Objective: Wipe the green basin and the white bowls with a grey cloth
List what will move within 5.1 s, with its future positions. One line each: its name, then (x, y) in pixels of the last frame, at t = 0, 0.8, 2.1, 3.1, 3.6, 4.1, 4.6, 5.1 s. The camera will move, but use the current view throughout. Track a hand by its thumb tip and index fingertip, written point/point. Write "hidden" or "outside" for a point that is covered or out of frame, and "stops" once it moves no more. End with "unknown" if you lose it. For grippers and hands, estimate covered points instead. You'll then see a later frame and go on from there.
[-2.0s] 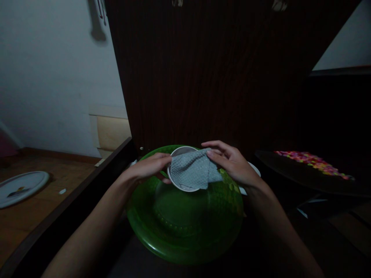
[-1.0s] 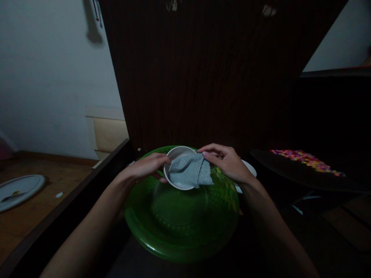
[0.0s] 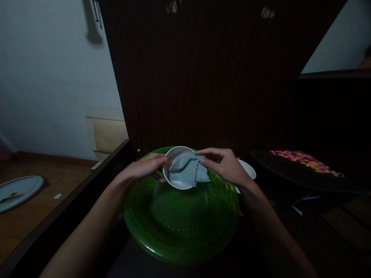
grey cloth: (189, 170) (192, 168) (205, 168) (195, 181) (196, 179) (200, 183) (203, 180) (196, 180)
right hand: (199, 161)/(194, 154) (202, 157)/(198, 152) (208, 157)/(218, 152) (202, 168)/(193, 169) (196, 165)/(196, 166) (204, 164)/(209, 160) (206, 162)/(200, 165) (202, 169)/(199, 170)

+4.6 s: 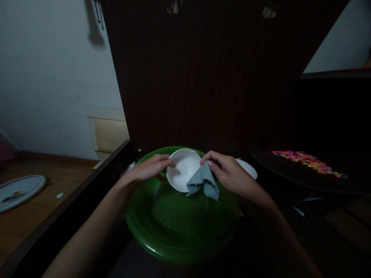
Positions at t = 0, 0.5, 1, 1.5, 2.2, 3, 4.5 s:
small white bowl: (184, 171) (184, 171) (184, 170) (191, 179) (191, 168) (193, 169) (194, 168)
grey cloth: (203, 180) (197, 180) (198, 181) (195, 187) (191, 171) (187, 175) (201, 167)
left hand: (177, 165)/(180, 164) (177, 165)/(180, 166) (177, 166)/(181, 165) (183, 174)/(188, 174) (182, 164)/(185, 166) (183, 163)/(186, 164) (195, 171)/(184, 161)
right hand: (207, 162)/(201, 165) (203, 169)/(199, 170) (202, 173)/(196, 168) (195, 168)/(190, 171) (186, 195)/(185, 169) (188, 186)/(181, 183) (194, 159)/(194, 160)

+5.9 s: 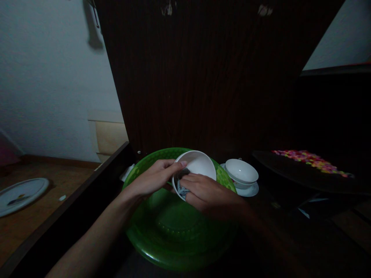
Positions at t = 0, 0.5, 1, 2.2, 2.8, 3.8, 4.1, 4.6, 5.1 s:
small white bowl: (194, 176) (186, 168) (190, 173) (187, 167) (192, 174) (187, 169) (189, 171) (191, 181) (189, 179)
grey cloth: (183, 187) (204, 162) (191, 160) (208, 157) (190, 174) (221, 149) (197, 156) (189, 166) (178, 186)
left hand: (189, 162)/(188, 175) (182, 156)/(183, 165) (181, 171)/(186, 168) (179, 168)/(183, 163) (187, 173)/(191, 172) (177, 161)/(179, 164) (181, 164)/(183, 168) (182, 174)/(185, 176) (178, 170)/(178, 173)
right hand: (183, 196)/(181, 203) (210, 156)/(209, 158) (189, 166)/(188, 166) (218, 147)/(221, 148) (186, 175)/(180, 174) (228, 140)/(227, 143) (197, 161)/(193, 161) (182, 175)/(176, 179) (183, 192)/(182, 201)

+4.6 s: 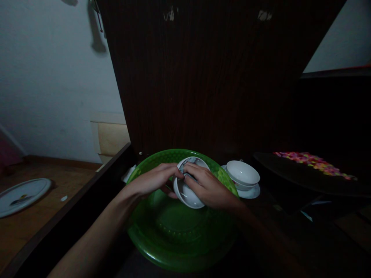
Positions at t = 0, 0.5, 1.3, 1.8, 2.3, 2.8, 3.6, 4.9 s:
small white bowl: (192, 182) (190, 181) (185, 173) (191, 182) (193, 181) (187, 169) (190, 173) (187, 168)
grey cloth: (190, 168) (180, 187) (217, 160) (190, 163) (187, 190) (234, 149) (190, 171) (197, 178)
left hand: (183, 175)/(187, 178) (180, 171)/(180, 175) (180, 162)/(180, 169) (189, 173)/(187, 179) (184, 167)/(182, 179) (179, 158)/(178, 168) (184, 164)/(186, 170) (182, 157)/(183, 163)
right hand: (183, 176)/(178, 181) (184, 194)/(184, 202) (226, 145)/(227, 147) (189, 177)/(183, 178) (186, 186)/(181, 190) (240, 144)/(245, 144) (194, 180)/(190, 177) (208, 183)/(206, 186)

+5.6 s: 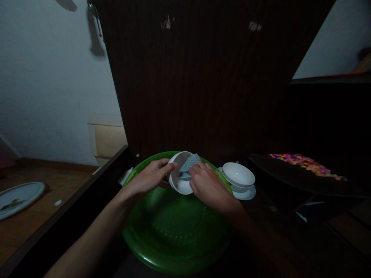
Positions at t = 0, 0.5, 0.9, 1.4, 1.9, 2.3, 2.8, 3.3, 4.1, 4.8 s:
small white bowl: (183, 173) (185, 167) (178, 164) (182, 168) (173, 168) (178, 175) (174, 172) (177, 172) (177, 171) (175, 174)
grey cloth: (190, 164) (183, 180) (183, 168) (180, 177) (184, 172) (174, 182) (184, 176) (175, 185) (174, 184) (183, 182)
left hand: (181, 165)/(181, 167) (175, 163)/(176, 161) (162, 173)/(172, 163) (178, 169)/(173, 166) (167, 168)/(169, 163) (172, 164)/(171, 168) (165, 169)/(174, 161) (163, 162)/(164, 145) (166, 163)/(165, 143) (164, 162)/(167, 147)
right hand: (193, 178)/(189, 178) (173, 190)/(173, 180) (182, 189)/(170, 181) (173, 189)/(168, 192) (192, 189)/(175, 185) (167, 196)/(162, 194) (192, 192)/(174, 191) (163, 202)/(155, 189) (162, 199)/(154, 194) (174, 208)/(165, 194)

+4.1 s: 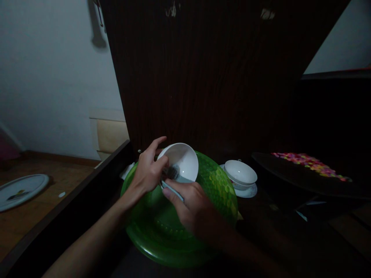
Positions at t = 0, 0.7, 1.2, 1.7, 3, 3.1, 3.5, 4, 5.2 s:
small white bowl: (179, 167) (176, 170) (175, 169) (175, 172) (175, 176) (176, 175) (181, 167) (176, 164) (176, 169)
grey cloth: (175, 179) (184, 177) (184, 175) (176, 182) (189, 171) (189, 174) (183, 174) (185, 168) (193, 168)
left hand: (168, 158)/(167, 138) (166, 157)/(169, 142) (162, 162)/(168, 145) (166, 159)/(170, 147) (168, 172)/(173, 163) (169, 171)/(174, 162) (171, 169)/(176, 150) (169, 164)/(170, 156) (167, 168)/(168, 168)
right hand: (164, 194)/(155, 189) (175, 202)/(167, 189) (185, 192)/(168, 186) (166, 196)/(158, 192) (190, 186)/(180, 184) (190, 188)/(179, 185) (182, 192)/(166, 180) (188, 187)/(172, 178) (193, 182)/(179, 180)

